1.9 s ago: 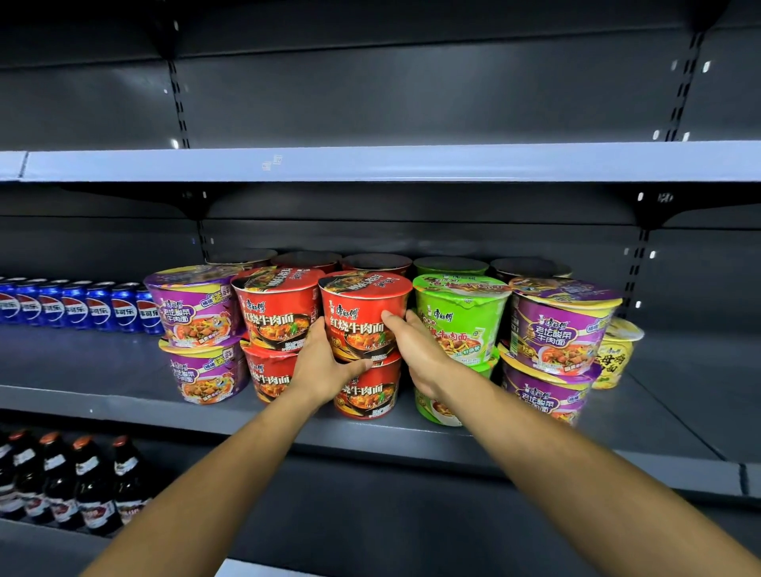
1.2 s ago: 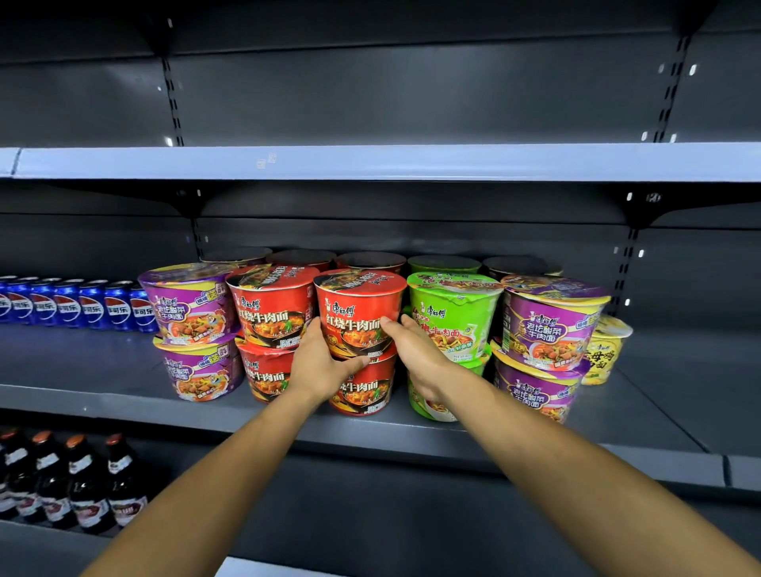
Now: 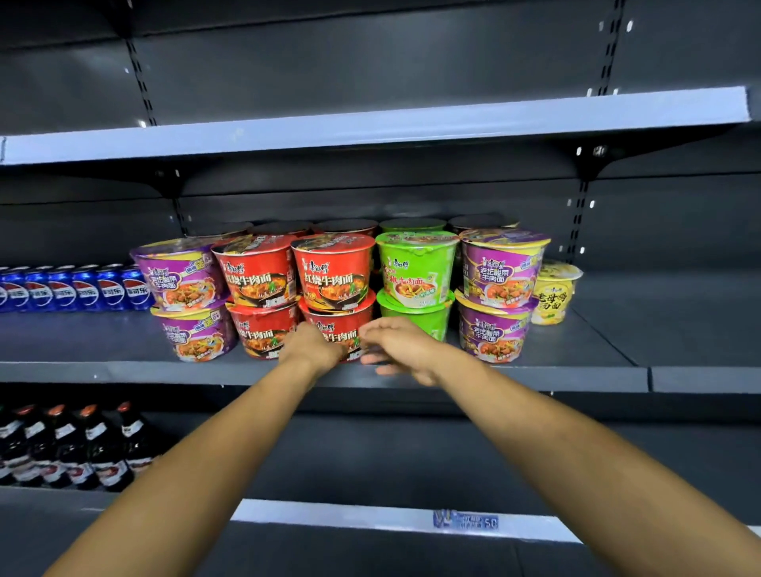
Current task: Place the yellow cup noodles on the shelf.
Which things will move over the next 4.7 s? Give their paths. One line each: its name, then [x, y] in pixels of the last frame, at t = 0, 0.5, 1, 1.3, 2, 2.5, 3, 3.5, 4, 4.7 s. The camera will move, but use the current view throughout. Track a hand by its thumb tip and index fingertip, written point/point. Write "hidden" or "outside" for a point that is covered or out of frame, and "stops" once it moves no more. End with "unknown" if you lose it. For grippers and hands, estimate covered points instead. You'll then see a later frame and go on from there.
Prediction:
yellow cup noodles: hidden hidden outside outside outside outside outside outside [408, 466] [534, 369]
left hand: [348, 346]/[322, 334] [415, 419]/[401, 425] [420, 570]/outside outside outside outside outside [332, 576]/outside [366, 442]/[393, 472] [561, 383]/[518, 368]
right hand: [359, 331]/[354, 334] [400, 406]/[395, 412] [404, 557]/[403, 566] outside outside outside outside [392, 557]/[369, 545] [415, 414]/[395, 408] [521, 317]/[506, 314]

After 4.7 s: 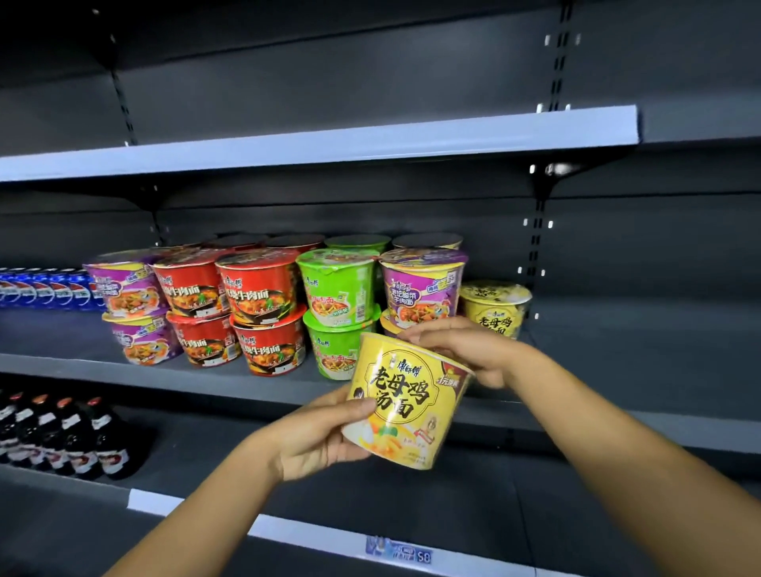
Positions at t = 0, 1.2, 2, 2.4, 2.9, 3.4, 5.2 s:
yellow cup noodles: [405, 400] [507, 341] [503, 348] [500, 349] [504, 350] stops
left hand: [383, 419]/[391, 398] [504, 351]/[490, 332] [494, 366]/[488, 349] [489, 376]/[484, 360] [472, 379]/[482, 361] [458, 381]/[451, 360] outside
right hand: [408, 344]/[397, 339] [551, 292]/[516, 311] [530, 318]/[509, 319] [529, 324]/[522, 319] [535, 320]/[524, 317] [575, 329]/[558, 345] outside

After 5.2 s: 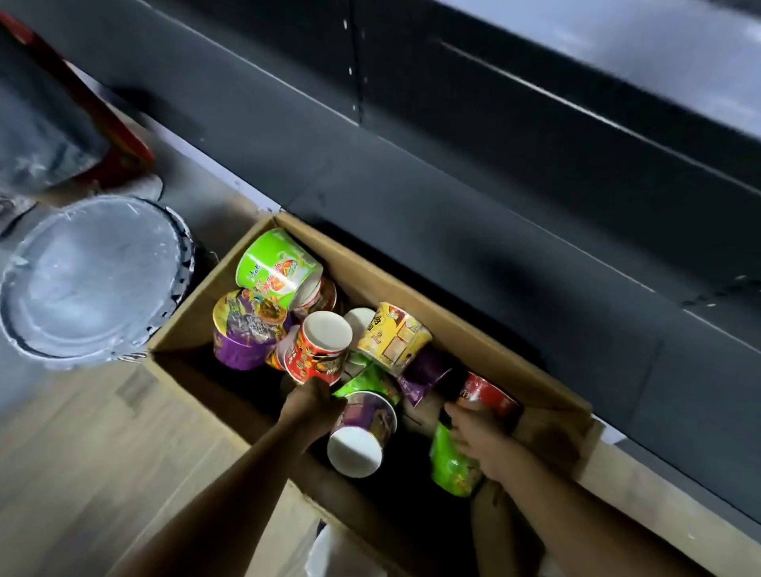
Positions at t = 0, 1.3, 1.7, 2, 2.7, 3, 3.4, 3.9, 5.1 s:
yellow cup noodles: [394, 337] [437, 373] [687, 364] hidden hidden hidden hidden hidden hidden
left hand: [347, 391]/[332, 383] [416, 344]/[406, 370] unknown
right hand: [438, 408]/[444, 419] [464, 343]/[442, 357] unknown

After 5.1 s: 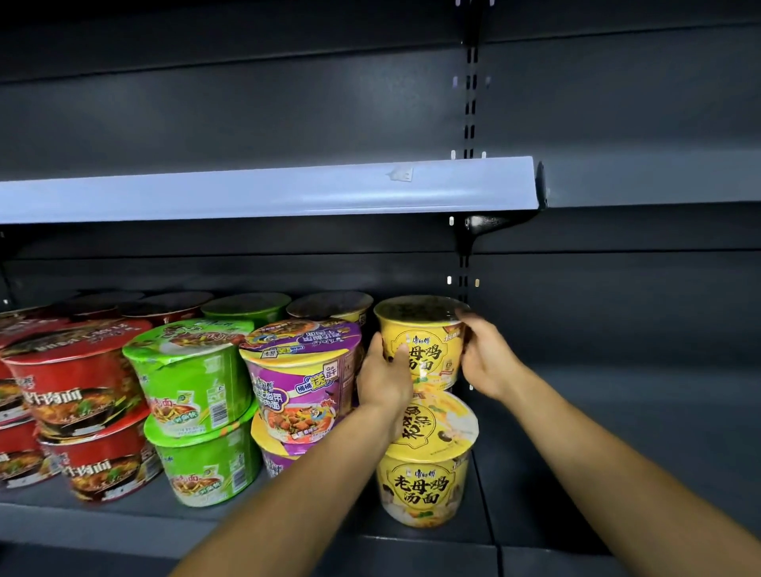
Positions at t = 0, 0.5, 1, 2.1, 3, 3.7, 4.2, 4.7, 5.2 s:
left hand: [402, 343]/[382, 330] [396, 364]/[379, 325] [396, 365]/[383, 325] [415, 386]/[422, 360] outside outside unknown
right hand: [450, 313]/[435, 314] [452, 301]/[437, 310] [453, 299]/[441, 310] [478, 322]/[465, 331] outside outside outside outside outside

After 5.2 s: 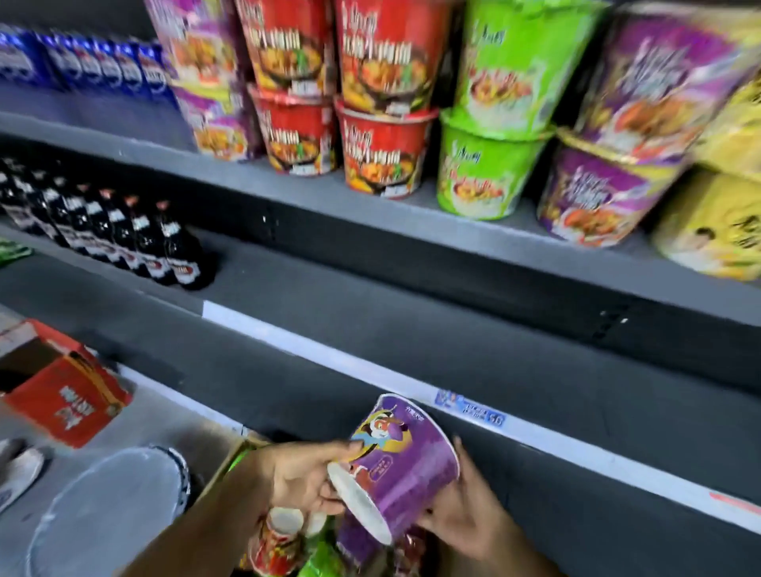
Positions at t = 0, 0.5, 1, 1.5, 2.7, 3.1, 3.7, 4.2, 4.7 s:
purple cup noodles: [396, 466] [510, 281] outside outside outside outside outside outside outside
left hand: [363, 458]/[364, 478] [437, 263]/[477, 303] [660, 24]/[649, 122] outside outside outside outside outside/[757, 143] outside
right hand: [432, 436]/[396, 446] [658, 263]/[501, 254] outside/[759, 8] outside outside outside outside outside outside

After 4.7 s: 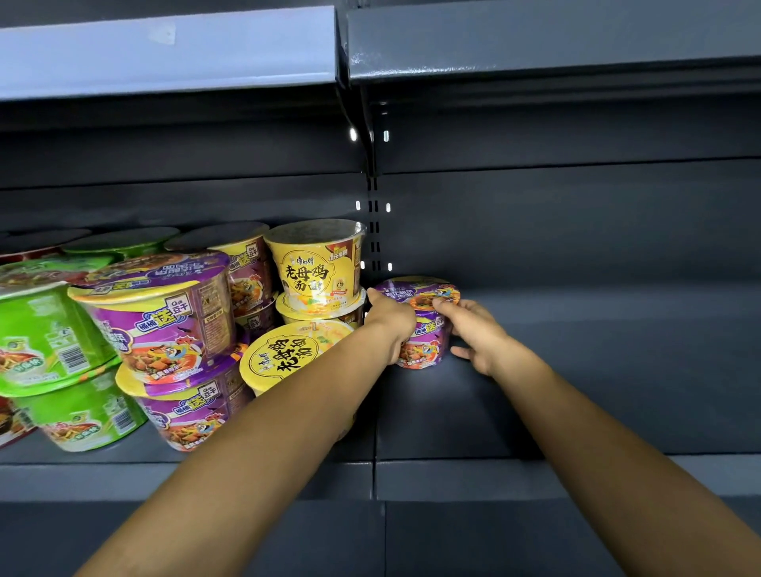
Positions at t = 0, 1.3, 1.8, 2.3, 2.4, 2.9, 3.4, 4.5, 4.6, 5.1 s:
purple cup noodles: [420, 321] hidden hidden hidden hidden hidden hidden [401, 347] stops
purple cup noodles: hidden outside outside outside outside outside outside outside [22, 486] [336, 282]
left hand: [403, 304]/[365, 288] outside unknown
right hand: [432, 300]/[438, 306] outside outside outside outside outside outside [93, 433]/[53, 443] [124, 395]/[134, 377] [385, 246]/[405, 240]

